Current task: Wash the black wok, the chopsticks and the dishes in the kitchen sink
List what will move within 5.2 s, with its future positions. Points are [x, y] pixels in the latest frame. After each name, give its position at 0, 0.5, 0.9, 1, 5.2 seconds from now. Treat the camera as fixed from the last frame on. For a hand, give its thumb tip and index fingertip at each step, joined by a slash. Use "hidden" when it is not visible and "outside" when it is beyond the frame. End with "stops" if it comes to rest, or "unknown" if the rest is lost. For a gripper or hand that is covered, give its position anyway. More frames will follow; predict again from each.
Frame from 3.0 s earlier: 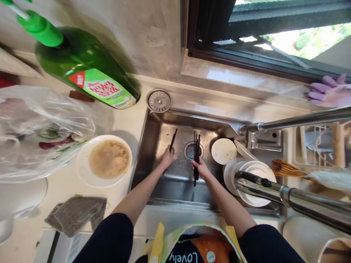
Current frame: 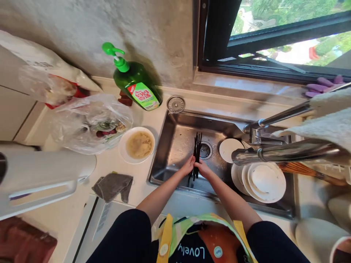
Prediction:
left hand: [196, 156]/[201, 156] [202, 170]/[201, 162] [194, 147]/[195, 156] [194, 144]/[196, 154] unknown
right hand: [193, 164]/[191, 161] [194, 167]/[192, 164] [199, 169]/[195, 158] [204, 170]/[201, 158] [221, 183]/[219, 177]

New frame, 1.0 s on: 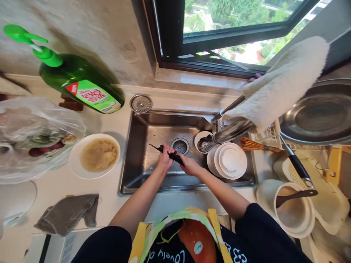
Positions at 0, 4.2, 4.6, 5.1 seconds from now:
bunch of black chopsticks: [172, 155] hidden [184, 161] [177, 161]
right hand: [182, 166]/[177, 155] [199, 173]/[197, 169] [199, 175]/[198, 171] [200, 175]/[201, 171]

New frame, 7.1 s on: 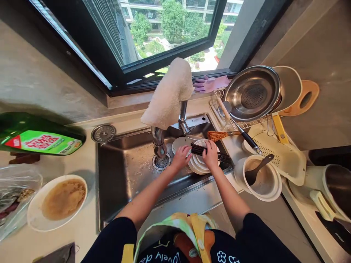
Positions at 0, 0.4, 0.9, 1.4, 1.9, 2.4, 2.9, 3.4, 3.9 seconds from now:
chrome pull-out faucet spray head: [160, 150] [160, 150] [160, 150] [160, 150] [160, 150] [165, 142] [142, 145] [130, 147] [133, 156]
chrome faucet lever: [193, 137] [193, 131] [189, 137] [186, 135] stops
left hand: [192, 154]/[192, 149] [169, 153]/[170, 155] [167, 158]/[167, 158] [160, 158]/[159, 160] [166, 163]/[164, 159] [155, 180]/[154, 178] [141, 194]/[138, 191] [109, 212]/[106, 210] [118, 198]/[121, 191]
right hand: [206, 149]/[205, 141] [194, 127]/[193, 125] [191, 133]/[190, 131] [156, 160]/[159, 162] [163, 148]/[166, 139] [156, 148]/[161, 144] [133, 145]/[140, 143] [120, 148]/[129, 145] [124, 167]/[131, 160]

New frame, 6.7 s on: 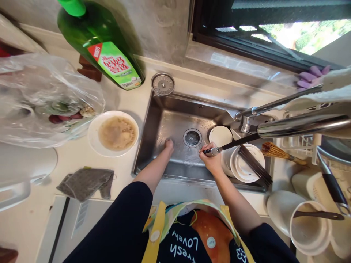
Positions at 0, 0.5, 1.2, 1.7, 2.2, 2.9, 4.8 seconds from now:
chrome pull-out faucet spray head: [212, 151] [200, 139] [223, 123] [234, 124] [231, 132] [235, 149] [214, 143]
right hand: [201, 152]/[206, 151] [187, 137]/[193, 137] [212, 117]/[217, 117] [226, 119]/[230, 119] [221, 127]/[226, 127] [223, 153]/[227, 151] [197, 143]/[206, 142]

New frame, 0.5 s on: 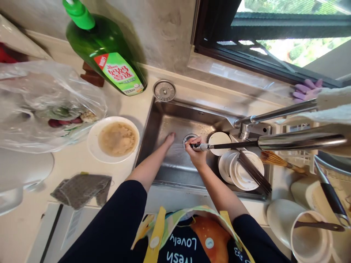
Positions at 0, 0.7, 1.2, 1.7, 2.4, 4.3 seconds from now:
chrome pull-out faucet spray head: [200, 147] [223, 131] [234, 132] [231, 140] [235, 158] [215, 152]
right hand: [187, 144]/[194, 144] [212, 125]/[218, 126] [226, 127]/[230, 127] [221, 135]/[226, 136] [223, 161]/[227, 159] [198, 152]/[207, 151]

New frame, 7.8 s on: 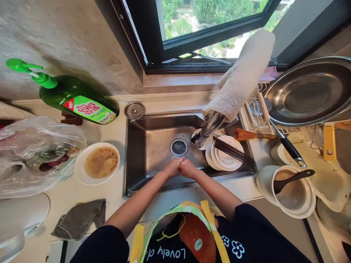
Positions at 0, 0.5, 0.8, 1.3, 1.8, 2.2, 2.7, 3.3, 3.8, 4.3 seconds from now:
left hand: [181, 169]/[184, 166] [173, 171]/[173, 163] [163, 165]/[167, 156] [171, 157]/[174, 152] [172, 157]/[174, 151] [172, 158]/[174, 149] [176, 159]/[179, 157] [171, 161]/[173, 155] [171, 160]/[172, 153] [180, 161]/[182, 158]
right hand: [182, 170]/[180, 170] [188, 159]/[185, 159] [179, 149]/[178, 148] [176, 148]/[177, 151] [177, 148]/[177, 150] [178, 150]/[178, 151] [176, 160]/[174, 162] [182, 150]/[180, 146] [180, 150]/[179, 149] unknown

